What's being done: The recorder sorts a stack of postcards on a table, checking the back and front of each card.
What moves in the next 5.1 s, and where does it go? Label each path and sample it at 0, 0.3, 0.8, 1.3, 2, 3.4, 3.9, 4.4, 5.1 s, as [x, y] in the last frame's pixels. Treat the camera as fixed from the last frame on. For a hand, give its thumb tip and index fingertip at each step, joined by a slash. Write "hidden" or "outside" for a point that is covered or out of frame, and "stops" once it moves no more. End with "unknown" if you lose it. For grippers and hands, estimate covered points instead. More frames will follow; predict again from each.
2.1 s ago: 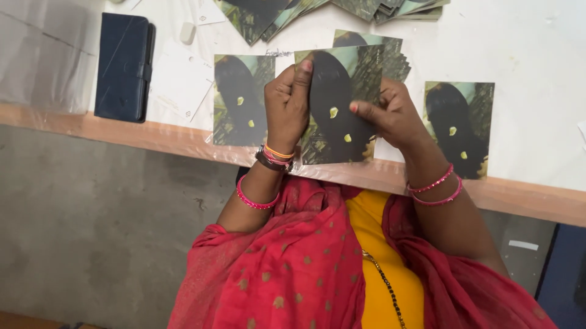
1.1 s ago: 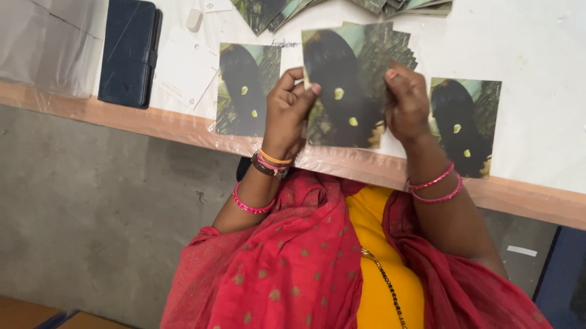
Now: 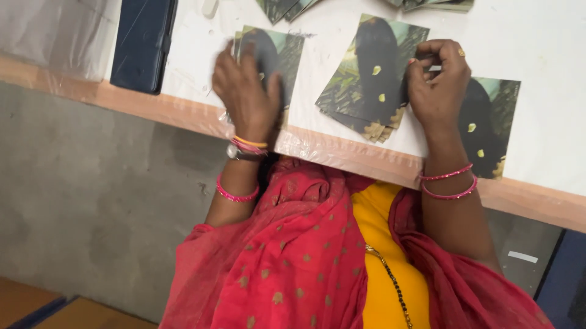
postcard with dark-haired woman picture: [379, 71] [379, 71] [381, 69] [389, 73] [387, 77] [320, 71] [323, 72] [328, 81] [345, 80]
left hand: [282, 78]/[253, 47] [392, 116]/[349, 47] [381, 119]/[361, 41] [380, 139]/[373, 71] [372, 133]/[366, 61] [276, 84]/[314, 73] [277, 92]/[324, 76] [296, 101]/[335, 90] [374, 123]/[319, 44]
right hand: [416, 62]/[421, 49] [415, 61]/[425, 48] [425, 53]/[428, 43] [407, 90]/[387, 53] [395, 106]/[387, 58] [395, 79]/[419, 66] [388, 78]/[414, 59] [388, 71]/[434, 36] [409, 70]/[394, 64]

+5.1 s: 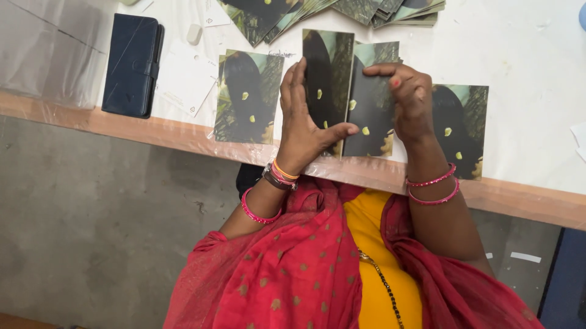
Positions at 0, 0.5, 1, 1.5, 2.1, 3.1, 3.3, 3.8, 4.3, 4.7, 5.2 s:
postcard with dark-haired woman picture: [327, 91] [360, 93] [344, 115] [244, 86] [250, 96] [258, 98] [258, 98] [258, 98] [258, 98] [258, 98] hidden
postcard with dark-haired woman picture: [372, 101] [388, 125] [381, 136] [364, 89] [364, 90] [359, 94] [362, 98] [360, 100] [356, 103] [353, 107] [274, 75]
left hand: [358, 130]/[301, 59] [327, 109]/[314, 72] [335, 104]/[320, 106] [228, 71]/[214, 57] [235, 77]/[225, 64] [344, 91]/[347, 86] [337, 101]/[346, 85] [337, 107]/[344, 96] [318, 81]/[322, 118] [326, 90]/[327, 114] [244, 72]/[253, 84]
right hand: [387, 79]/[373, 74] [397, 62]/[391, 82] [388, 68]/[391, 101] [372, 79]/[376, 59] [376, 74]/[378, 60] [373, 82]/[410, 31] [379, 78]/[399, 33] [384, 71]/[378, 49] [383, 70]/[371, 54] [380, 72]/[370, 59] [413, 58]/[403, 53]

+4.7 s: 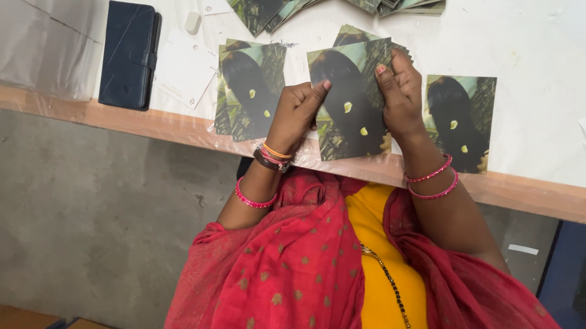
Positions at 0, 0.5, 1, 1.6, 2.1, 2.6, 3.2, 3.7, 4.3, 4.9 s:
postcard with dark-haired woman picture: [353, 101] [274, 66] [256, 88] stops
postcard with dark-haired woman picture: hidden [357, 81] [357, 81] [352, 79] [376, 75] [367, 82] [337, 71] [297, 65] [306, 69] [312, 69]
postcard with dark-haired woman picture: hidden hidden hidden hidden hidden hidden [386, 77] [371, 80] [376, 81] [379, 75]
left hand: [325, 83]/[326, 108] [240, 65]/[250, 77] [271, 85]/[245, 64] [344, 140]/[317, 66] [360, 147]/[332, 70] [368, 137]/[344, 74] [331, 123]/[332, 76] [254, 85]/[297, 78] [266, 93]/[304, 83] [282, 95]/[317, 78]
right hand: [380, 65]/[370, 51] [413, 50]/[403, 45] [404, 52]/[404, 47] [400, 48]/[404, 41] [403, 77]/[373, 52] [375, 109]/[362, 54] [403, 104]/[389, 74] [406, 65]/[397, 66] [385, 71]/[387, 62] [392, 62]/[395, 45]

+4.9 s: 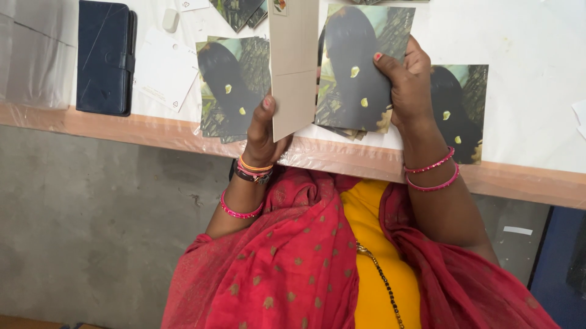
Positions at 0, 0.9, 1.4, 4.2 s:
postcard with dark-haired woman picture: [294, 66] [350, 84] [348, 82] hidden
left hand: [263, 95]/[300, 76] [317, 104]/[297, 61] [308, 101]/[306, 74] outside
right hand: [376, 56]/[378, 37] [372, 57]/[372, 48] [376, 51]/[387, 27] [417, 16]/outside

